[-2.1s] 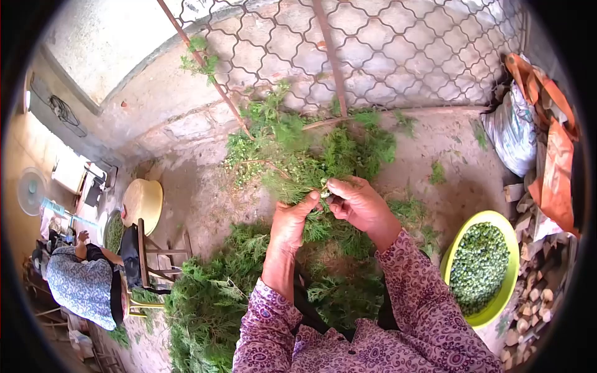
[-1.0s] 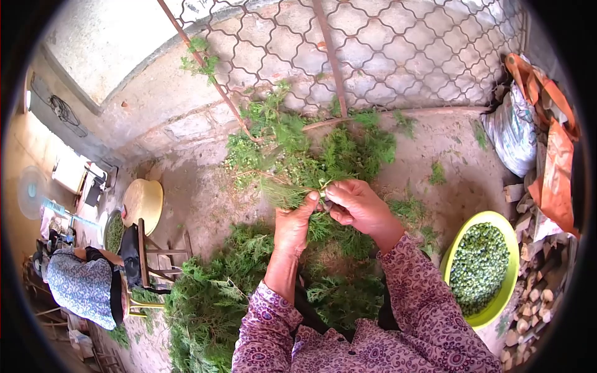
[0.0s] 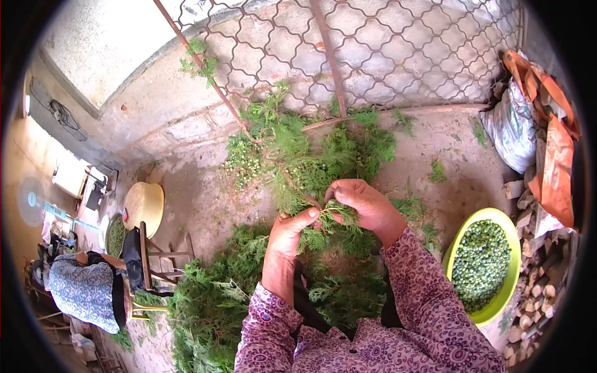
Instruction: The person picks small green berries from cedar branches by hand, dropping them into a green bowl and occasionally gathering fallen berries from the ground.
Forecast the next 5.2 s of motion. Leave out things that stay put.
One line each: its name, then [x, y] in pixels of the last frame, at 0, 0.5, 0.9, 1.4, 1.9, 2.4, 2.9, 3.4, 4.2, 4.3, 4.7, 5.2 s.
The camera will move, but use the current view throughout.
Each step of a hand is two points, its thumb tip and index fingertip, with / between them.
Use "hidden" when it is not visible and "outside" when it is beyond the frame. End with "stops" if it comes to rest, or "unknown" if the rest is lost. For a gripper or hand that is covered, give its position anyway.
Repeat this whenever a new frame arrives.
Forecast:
small cedar sprig: [315, 210] [321, 208] [306, 202] [299, 201] [297, 195] [305, 200] [311, 202] stops
handful of green berries: hidden hidden [361, 187] hidden hidden hidden hidden [343, 196] [346, 201] [346, 202] [347, 204] hidden
left hand: [315, 211]/[314, 205] [303, 210]/[314, 205] [279, 184]/[301, 176] [273, 185]/[291, 170] [287, 187]/[297, 170] [305, 190]/[301, 183] [319, 199]/[318, 198] [305, 191]/[301, 190] [319, 201]/[312, 191] [320, 202]/[313, 192] [314, 198]/[307, 191] [314, 197]/[307, 191]
right hand: [338, 194]/[332, 200] [350, 190]/[344, 190] [363, 177]/[358, 179] [322, 212]/[320, 211] [316, 211]/[313, 207] [324, 207]/[324, 206] [326, 208]/[326, 206] [346, 183]/[343, 186] [328, 208]/[328, 209] [331, 208]/[330, 210] [340, 184]/[337, 199] [322, 216]/[326, 214]

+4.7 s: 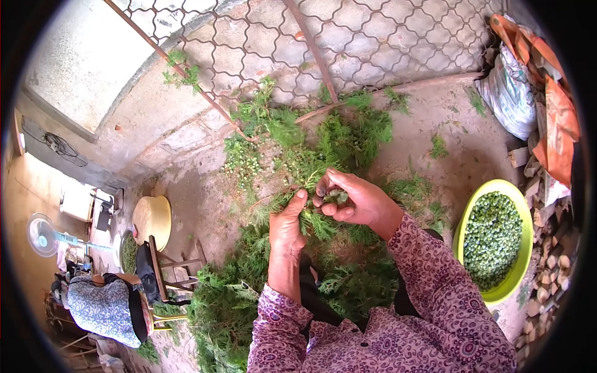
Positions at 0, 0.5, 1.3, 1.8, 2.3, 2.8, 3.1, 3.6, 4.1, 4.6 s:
left hand: [304, 193]/[297, 186] [303, 192]/[297, 187] [266, 202]/[278, 203] [278, 192]/[290, 184] [309, 196]/[311, 191] [312, 199]/[312, 192] [313, 201]/[313, 193] [303, 192]/[307, 190] [308, 195]/[301, 187] [308, 197]/[306, 191]
right hand: [326, 176]/[324, 192] [312, 211]/[317, 209] [328, 187]/[325, 190] [321, 202]/[315, 191] [320, 195]/[323, 191] [319, 198]/[322, 196] [323, 198]/[322, 193] [328, 184]/[325, 179] [317, 208]/[316, 200] [316, 209]/[316, 204]

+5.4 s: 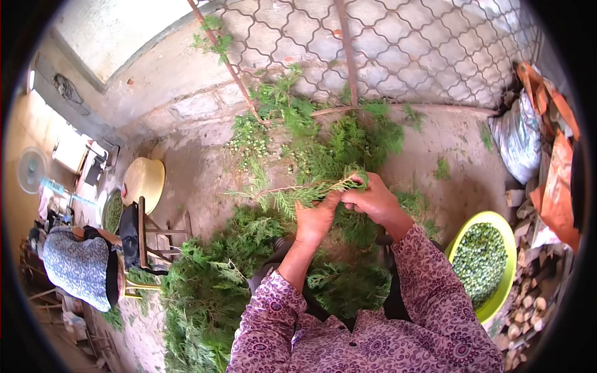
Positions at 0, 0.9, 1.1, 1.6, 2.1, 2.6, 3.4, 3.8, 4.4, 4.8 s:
small cedar sprig: [303, 191] [310, 196] [307, 202] [309, 213] [203, 276] hidden hidden hidden hidden hidden
handful of green berries: hidden [386, 210] [471, 221] hidden hidden hidden hidden hidden hidden hidden
left hand: [337, 189]/[335, 184] [329, 193]/[333, 185] [317, 196]/[317, 185] [312, 211]/[314, 203] [197, 272]/[198, 269] [189, 327]/[181, 327] [255, 268]/[246, 257] [276, 235]/[267, 225] [278, 225]/[271, 213] [301, 232]/[292, 224]
right hand: [343, 194]/[342, 190] [387, 202]/[384, 198] [475, 211]/[475, 206] [484, 278]/[485, 275] [465, 275]/[462, 276] [471, 249]/[469, 243] [453, 223]/[450, 211] [351, 208]/[354, 204] [339, 224]/[341, 215] [348, 205]/[354, 204]

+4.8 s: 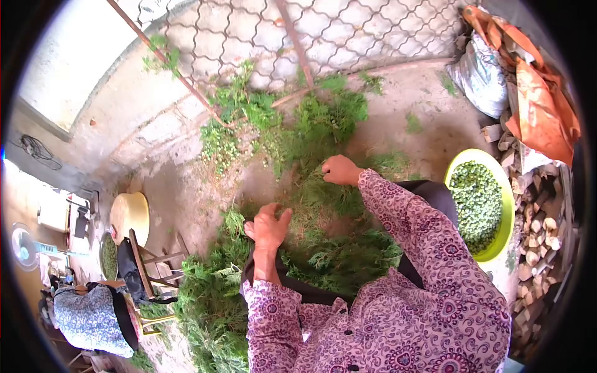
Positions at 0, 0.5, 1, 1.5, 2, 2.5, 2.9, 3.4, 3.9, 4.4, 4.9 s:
cedar branch with long woody stem: [315, 173] [294, 165] [274, 162] [295, 152] [296, 159] [276, 184] [275, 191] [294, 164] [296, 154] [284, 157] [287, 155]
left hand: [290, 212]/[278, 208] [266, 163]/[270, 162] [248, 160]/[244, 152] [284, 150]/[282, 141] [280, 144]/[282, 146] [231, 153]/[242, 153] [231, 153]/[242, 152] [272, 159]/[286, 152] [313, 169]/[306, 161] [286, 159]/[283, 158] [286, 154]/[287, 153]
right hand: [327, 176]/[334, 173] [320, 198]/[322, 195] [315, 186]/[306, 174] [311, 155]/[311, 141] [302, 172]/[310, 169] [323, 132]/[322, 133] [299, 173]/[302, 173] [307, 146]/[307, 148] [310, 154]/[326, 153] [311, 141]/[312, 144] [302, 164]/[308, 168]

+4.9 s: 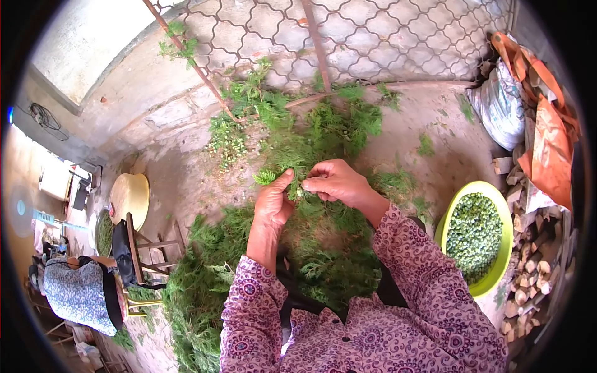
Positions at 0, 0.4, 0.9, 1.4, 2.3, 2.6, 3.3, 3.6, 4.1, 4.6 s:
cedar branch with long woody stem: [291, 170] [294, 167] [293, 168] [282, 165] [260, 161] [221, 164] [248, 173] [259, 169] [276, 175] [273, 174]
left hand: [290, 170]/[292, 167] [295, 171]/[294, 167] [297, 174]/[298, 169] [281, 168]/[280, 166] [268, 167]/[262, 163] [222, 173]/[224, 171] [252, 172]/[256, 170] [266, 169]/[269, 168] [274, 167]/[278, 173] [260, 169]/[267, 172]
right hand: [305, 184]/[310, 188] [307, 182]/[313, 187] [312, 179]/[318, 180] [315, 172]/[315, 172] [486, 174]/[501, 158] [343, 168]/[374, 97] [284, 193]/[285, 182] [285, 181]/[287, 179] [326, 167]/[319, 165] [315, 179]/[315, 184]

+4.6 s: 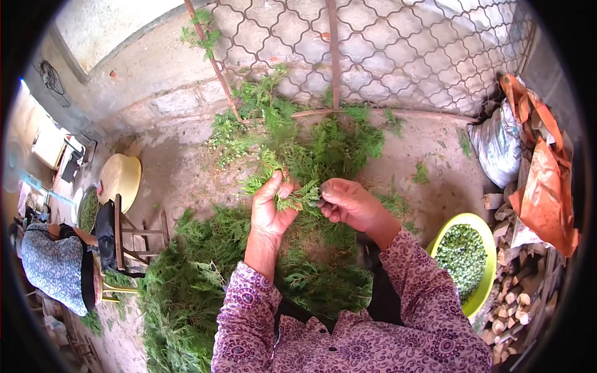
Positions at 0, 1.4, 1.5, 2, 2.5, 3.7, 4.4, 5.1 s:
cedar branch with long woody stem: [287, 179] [296, 187] [295, 188] [295, 189] [288, 186] [289, 187] [292, 190] [289, 186]
left hand: [276, 171]/[282, 176] [311, 202]/[311, 194] [311, 203]/[310, 196] [309, 199]/[311, 198] [298, 193]/[297, 189] [292, 191]/[296, 188] [301, 197]/[305, 197] [240, 196]/[245, 207]
right hand: [327, 190]/[326, 195] [320, 199]/[321, 202] [318, 201]/[319, 205] [329, 189]/[326, 196] [318, 198]/[320, 202] [310, 213]/[314, 210] [314, 209]/[314, 208] [369, 167]/[361, 168]

